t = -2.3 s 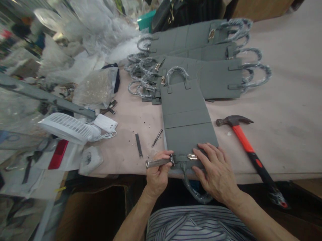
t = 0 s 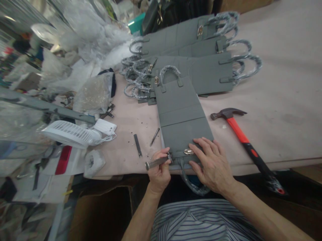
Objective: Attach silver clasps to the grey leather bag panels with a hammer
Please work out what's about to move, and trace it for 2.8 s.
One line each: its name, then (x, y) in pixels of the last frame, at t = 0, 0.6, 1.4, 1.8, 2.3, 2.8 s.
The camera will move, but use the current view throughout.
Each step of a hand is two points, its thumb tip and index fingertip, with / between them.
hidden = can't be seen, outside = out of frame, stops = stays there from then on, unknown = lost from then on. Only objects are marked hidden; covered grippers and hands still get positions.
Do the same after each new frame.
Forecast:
two-pronged steel punch: (158, 161) (160, 167) (162, 161) (162, 159) (165, 157) (167, 157)
left hand: (167, 160)/(168, 158) (168, 161)/(171, 161) (169, 159)/(172, 157) (170, 157)/(172, 157) stops

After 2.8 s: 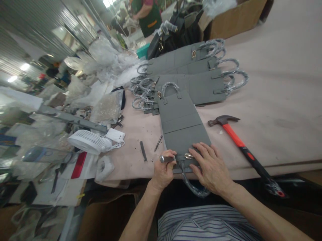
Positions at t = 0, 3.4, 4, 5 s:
red and black claw hammer: (243, 148) (225, 180) (260, 144) (258, 146)
two-pronged steel punch: (168, 159) (173, 157) (176, 157) (154, 158)
left hand: (173, 159)/(175, 158) (174, 161)/(179, 158) (175, 160)/(177, 152) (163, 157)/(163, 154)
right hand: (192, 161)/(189, 150) (237, 195)/(248, 199) (258, 143)/(260, 147) (197, 158)/(200, 139)

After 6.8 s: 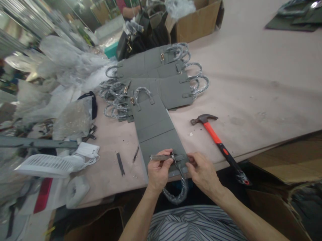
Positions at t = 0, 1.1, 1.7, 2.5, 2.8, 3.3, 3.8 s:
two-pronged steel punch: (163, 157) (156, 157) (154, 155) (156, 157) (158, 156) (165, 153) (170, 157)
grey strap with silver clasp: (170, 161) (165, 161) (164, 161) (164, 162) (164, 163) hidden hidden
left hand: (171, 158)/(170, 155) (163, 158)/(163, 155) (162, 156)/(162, 154) (164, 158)/(164, 155) (166, 158)/(166, 154) (172, 156)/(173, 153) (175, 158)/(176, 157)
right hand: (189, 162)/(186, 157) (182, 162)/(184, 161) (173, 159)/(176, 161) (173, 160)/(175, 160) (174, 160)/(175, 161) (189, 167)/(183, 162) (227, 159)/(224, 152)

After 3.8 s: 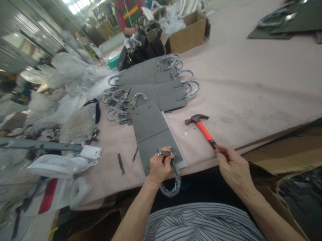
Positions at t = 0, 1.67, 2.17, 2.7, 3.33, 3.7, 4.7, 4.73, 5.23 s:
red and black claw hammer: (212, 142) hidden (244, 153) (236, 163) (207, 134) stops
two-pronged steel punch: (165, 153) (173, 150) (174, 152) (173, 151) (172, 151) (125, 136) (122, 147) stops
left hand: (170, 154)/(171, 153) (174, 155)/(176, 153) (173, 156)/(176, 155) (174, 157)/(176, 155) (175, 155)/(177, 153) (134, 140)/(135, 146) (137, 150)/(139, 150) (140, 151)/(141, 152) (152, 166)/(155, 165)
right hand: (217, 153)/(215, 147) (306, 184)/(271, 186) (237, 157)/(249, 166) (223, 172)/(234, 176) (180, 155)/(173, 144) (178, 158)/(173, 145) (176, 156)/(171, 149) (176, 156)/(170, 150) (173, 155)/(169, 158)

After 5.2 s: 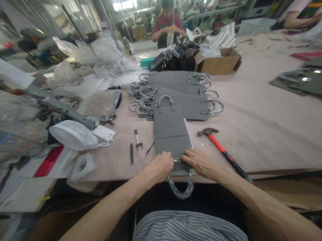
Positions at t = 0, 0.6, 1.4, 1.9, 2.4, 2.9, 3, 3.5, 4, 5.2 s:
flat dark metal punch: (131, 153) (131, 153) (131, 153) (132, 154) (132, 154) (150, 149) (162, 152) (166, 158) (168, 158) (173, 160)
left hand: (168, 164)/(169, 165) (161, 172)/(164, 173) (153, 146)/(151, 146) (143, 145)/(141, 145) (132, 154)/(131, 154) (153, 150)/(150, 150) (164, 154)/(161, 152) (167, 160)/(169, 157) (169, 160)/(171, 158) (173, 161)/(175, 160)
right hand: (191, 160)/(185, 162) (192, 166)/(190, 171) (183, 157)/(179, 153) (183, 157)/(179, 154) (184, 157)/(179, 155) (184, 157)/(180, 156) (184, 157)/(180, 156) (184, 157)/(181, 155) (185, 157)/(181, 156) (222, 155)/(228, 158)

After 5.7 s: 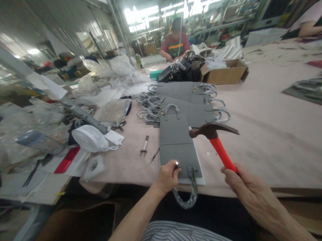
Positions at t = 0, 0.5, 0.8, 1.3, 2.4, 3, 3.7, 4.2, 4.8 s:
red and black claw hammer: (233, 171) (265, 188) (232, 175) (224, 169) (224, 169) (224, 168) (245, 175) (221, 192) (223, 162)
flat dark metal punch: (177, 165) (177, 167) (177, 166) (177, 167) (174, 166) (179, 167) (181, 166) (182, 171) (183, 166)
right hand: (222, 172)/(225, 182) (231, 191)/(238, 204) (224, 176)/(233, 188) (191, 171)/(190, 158) (187, 173)/(184, 161) (216, 167)/(217, 161) (226, 174)/(228, 183) (218, 192)/(230, 201) (204, 164)/(205, 155)

